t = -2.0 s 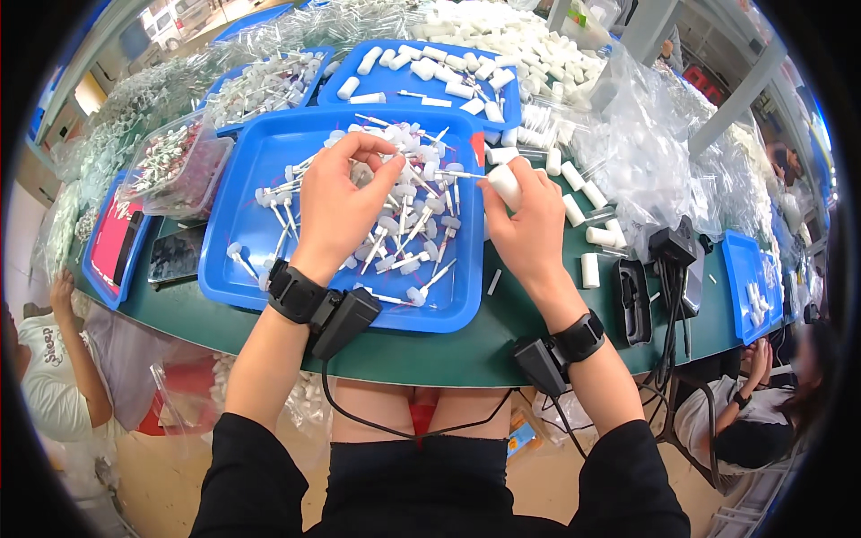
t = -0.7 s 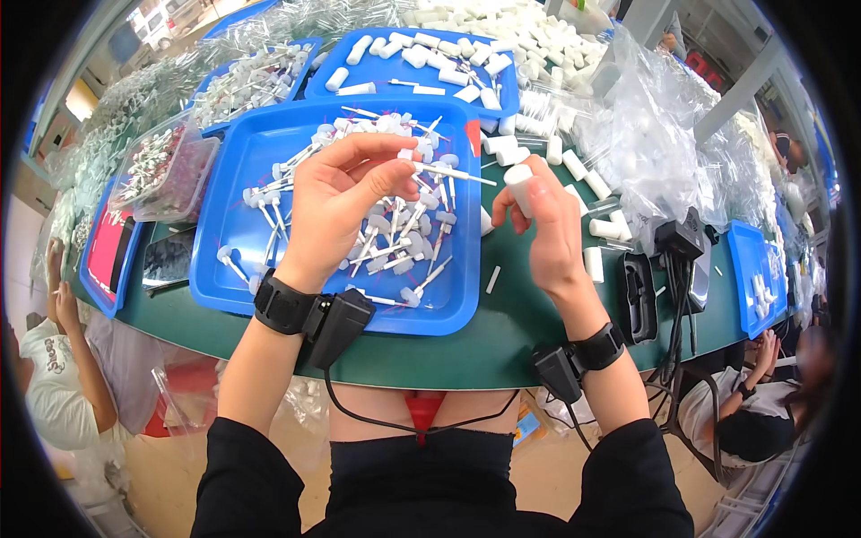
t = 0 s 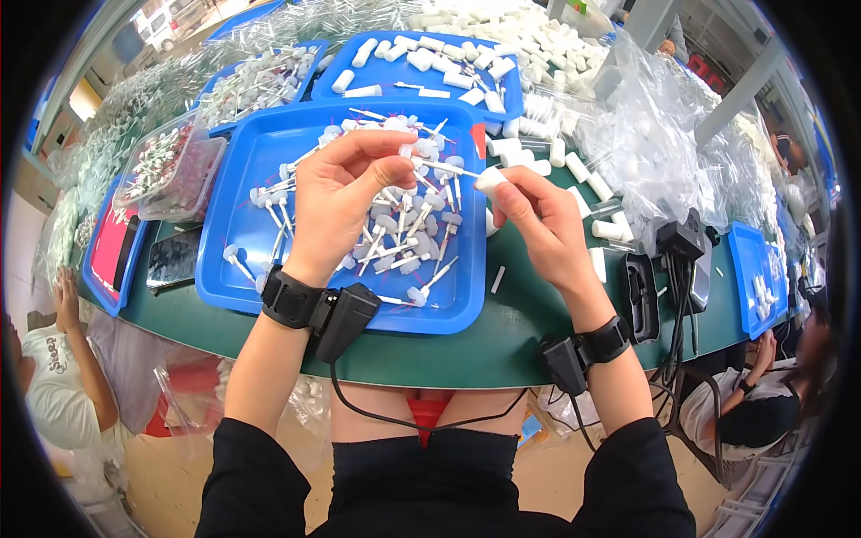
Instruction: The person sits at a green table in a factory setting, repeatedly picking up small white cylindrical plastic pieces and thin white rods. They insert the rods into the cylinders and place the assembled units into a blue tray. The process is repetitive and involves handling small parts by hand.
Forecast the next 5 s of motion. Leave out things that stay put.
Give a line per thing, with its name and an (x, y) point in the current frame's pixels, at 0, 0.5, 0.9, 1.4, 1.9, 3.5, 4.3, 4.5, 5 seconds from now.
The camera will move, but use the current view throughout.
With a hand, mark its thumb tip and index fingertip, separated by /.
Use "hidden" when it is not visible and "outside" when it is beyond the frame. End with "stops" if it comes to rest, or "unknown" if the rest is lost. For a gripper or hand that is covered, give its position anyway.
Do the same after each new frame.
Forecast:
white plastic cylinder: (492, 183) (497, 180) (481, 191) (467, 201) (432, 154) (443, 193) (472, 207) (479, 206) (489, 206)
thin white rod with round cap: (439, 164) (447, 174) (447, 187) (444, 194) (411, 162) (417, 191) (454, 199) (454, 202) (462, 198)
clear plastic sleeve: hidden hidden hidden hidden hidden (488, 195) (480, 211) (488, 207) (497, 209)
left hand: (404, 161)/(410, 140) (418, 184)/(425, 154) (426, 201)/(436, 173) (437, 208)/(444, 183) (413, 176)/(424, 140) (434, 199)/(440, 184) (441, 208)/(447, 186) (441, 214)/(448, 194) (450, 212)/(457, 179)
right hand: (498, 190)/(485, 189) (502, 190)/(487, 169) (489, 210)/(488, 179) (479, 220)/(478, 184) (553, 128)/(559, 121) (496, 222)/(491, 184) (483, 213)/(471, 192) (474, 216)/(474, 193) (476, 224)/(486, 193)

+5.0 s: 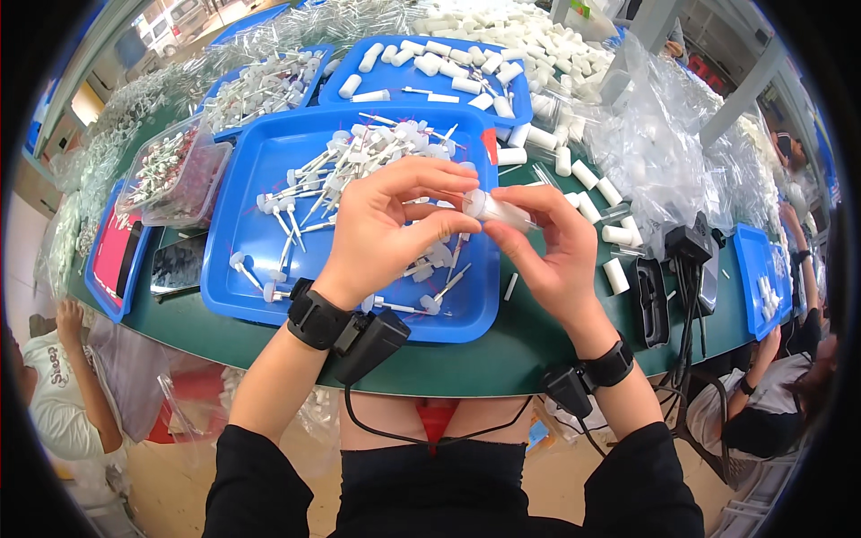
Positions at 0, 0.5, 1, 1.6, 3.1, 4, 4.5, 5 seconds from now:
white plastic cylinder: (503, 213) (501, 217) (500, 221) (496, 226) (563, 206) (543, 315) (453, 438) (413, 437)
thin white rod with round cap: (476, 204) (477, 213) (480, 215) (481, 222) (573, 205) hidden hidden hidden
clear plastic sleeve: (511, 215) (508, 219) (507, 222) (500, 228) (561, 208) (543, 319) (453, 438) (415, 438)
left hand: (464, 219)/(471, 185) (459, 226)/(468, 202) (469, 231)/(476, 193) (461, 231)/(479, 206) (453, 189)/(464, 155) (342, 365)/(451, 245) (437, 453)/(447, 427) (390, 430)/(391, 419)
right hand: (490, 231)/(500, 199) (496, 230)/(503, 204) (502, 234)/(506, 214) (502, 235)/(504, 219) (576, 170)/(569, 227) (565, 270)/(525, 328) (424, 458)/(460, 398) (428, 460)/(428, 442)

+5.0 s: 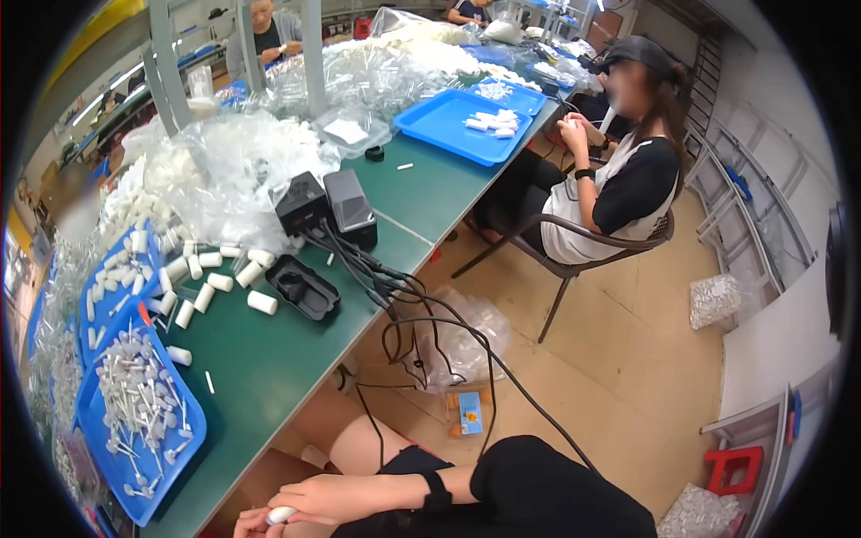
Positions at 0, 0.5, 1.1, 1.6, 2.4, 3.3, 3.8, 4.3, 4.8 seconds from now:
white plastic cylinder: (281, 515) (239, 531) hidden hidden hidden hidden hidden hidden hidden
clear plastic sleeve: (284, 515) (239, 531) hidden hidden hidden hidden hidden hidden hidden
white plastic cylinder: hidden hidden hidden hidden hidden hidden (204, 276) (200, 279) (173, 286)
left hand: (275, 521)/(264, 515) outside/(231, 536) outside (293, 528)/(282, 529) (276, 536)/(262, 528) (139, 415)/(131, 398) (147, 357)/(136, 344) (150, 352)/(142, 355) (136, 318)/(127, 308)
right hand: (295, 523)/(283, 512) (295, 525)/(240, 489) (353, 373)/(284, 296) (666, 361)/(698, 324) (579, 396)/(559, 428) (207, 296)/(214, 279) (201, 288)/(203, 264) (195, 285)/(201, 267) (168, 286)/(170, 282)

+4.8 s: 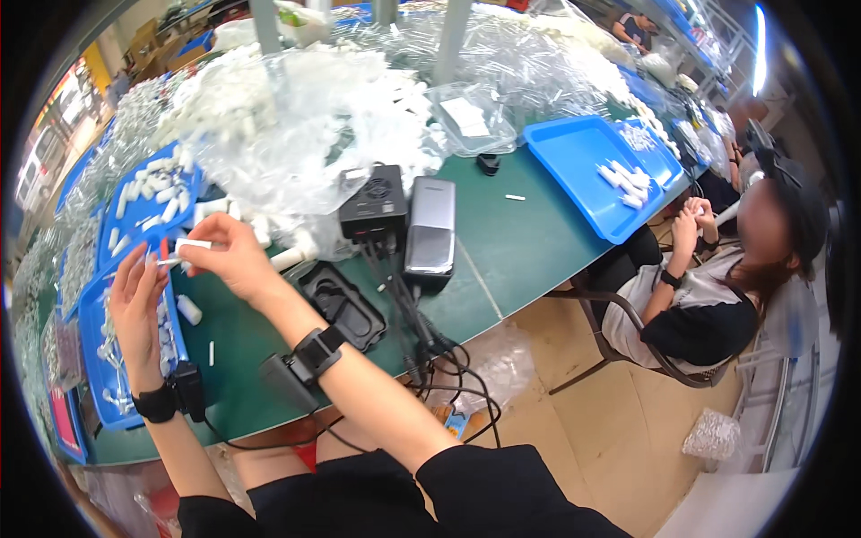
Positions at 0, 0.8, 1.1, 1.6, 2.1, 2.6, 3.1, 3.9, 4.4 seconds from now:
white plastic cylinder: (192, 247) (200, 239) (196, 250) (198, 246) (186, 255) (181, 262) (181, 259) (170, 248) (221, 290)
thin white rod with round cap: (167, 262) (166, 259) (160, 266) (160, 271) (149, 265) (154, 271) (164, 267) (152, 262) (161, 333)
left hand: (148, 264)/(143, 243) (145, 272)/(138, 248) (144, 273)/(137, 252) (145, 282)/(141, 261) (134, 276)/(136, 256) (147, 280)/(145, 260) (160, 277)/(158, 255) (150, 272)/(146, 250) (171, 356)/(147, 327)
right hand: (185, 250)/(191, 238) (194, 243)/(191, 231) (184, 264)/(181, 258) (180, 243)/(186, 258) (175, 268)/(178, 261) (176, 258)/(184, 262) (181, 258)/(183, 262) (175, 257)/(168, 239) (227, 318)/(214, 257)

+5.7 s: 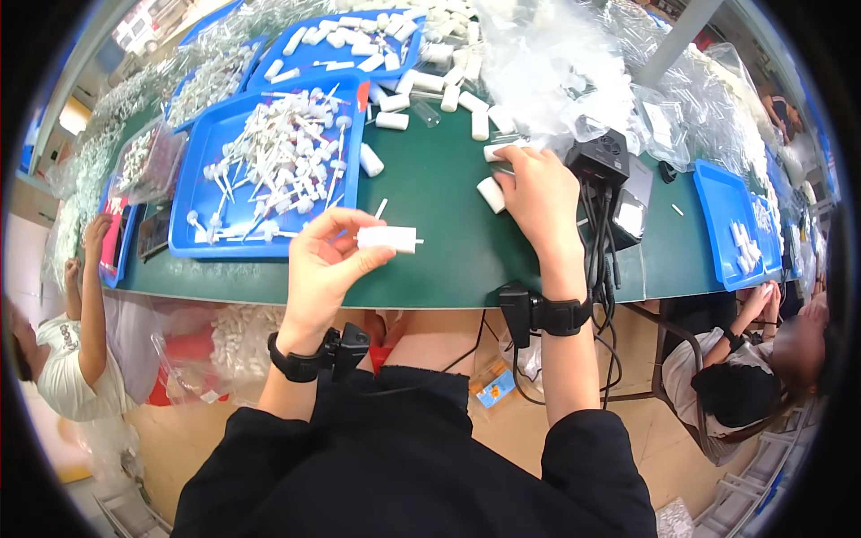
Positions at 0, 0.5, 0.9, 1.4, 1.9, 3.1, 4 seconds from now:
white plastic cylinder: (390, 239) (413, 228) (398, 235) (359, 245) hidden (452, 258) (302, 157)
thin white rod with round cap: (365, 238) (395, 224) (381, 231) hidden hidden (431, 252) (287, 158)
clear plastic sleeve: (502, 167) (484, 239) (475, 252) (492, 264) hidden (493, 270) (304, 157)
left hand: (386, 251)/(375, 224) (402, 233)/(396, 205) (392, 238)/(386, 214) (359, 244)/(353, 222) (352, 235)/(346, 215) (441, 261)/(438, 241) (279, 174)/(284, 146)
right hand: (510, 170)/(508, 157) (475, 252)/(474, 214) (465, 263)/(472, 225) (491, 270)/(481, 249) (495, 264)/(487, 258) (476, 285)/(477, 256) (305, 178)/(302, 138)

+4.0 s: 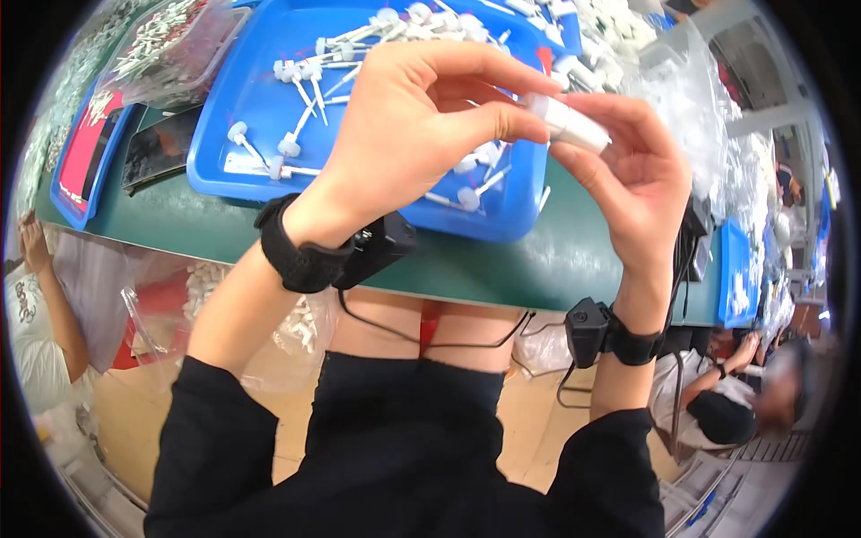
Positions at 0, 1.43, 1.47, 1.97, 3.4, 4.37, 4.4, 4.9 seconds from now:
white plastic cylinder: (576, 126) (523, 111) (524, 110) (531, 111) (521, 108) (544, 89) (545, 90) (631, 185)
thin white rod with round cap: (540, 109) (495, 99) (495, 96) (498, 101) (498, 95) (529, 68) (531, 70) (633, 173)
clear plastic sleeve: (581, 129) (528, 113) (528, 112) (540, 114) (527, 111) (546, 93) (547, 94) (629, 187)
left hand: (520, 124)/(540, 91) (470, 103)/(499, 82) (474, 102)/(505, 81) (479, 119)/(496, 79) (468, 99)/(496, 76) (455, 83)/(477, 70) (459, 84)/(481, 73) (365, 18)/(398, 13)
right hand: (564, 152)/(577, 100) (518, 118)/(528, 90) (519, 118)/(529, 89) (527, 126)/(532, 93) (517, 118)/(530, 92) (527, 97)/(540, 110) (533, 96)/(542, 113) (719, 125)/(652, 173)

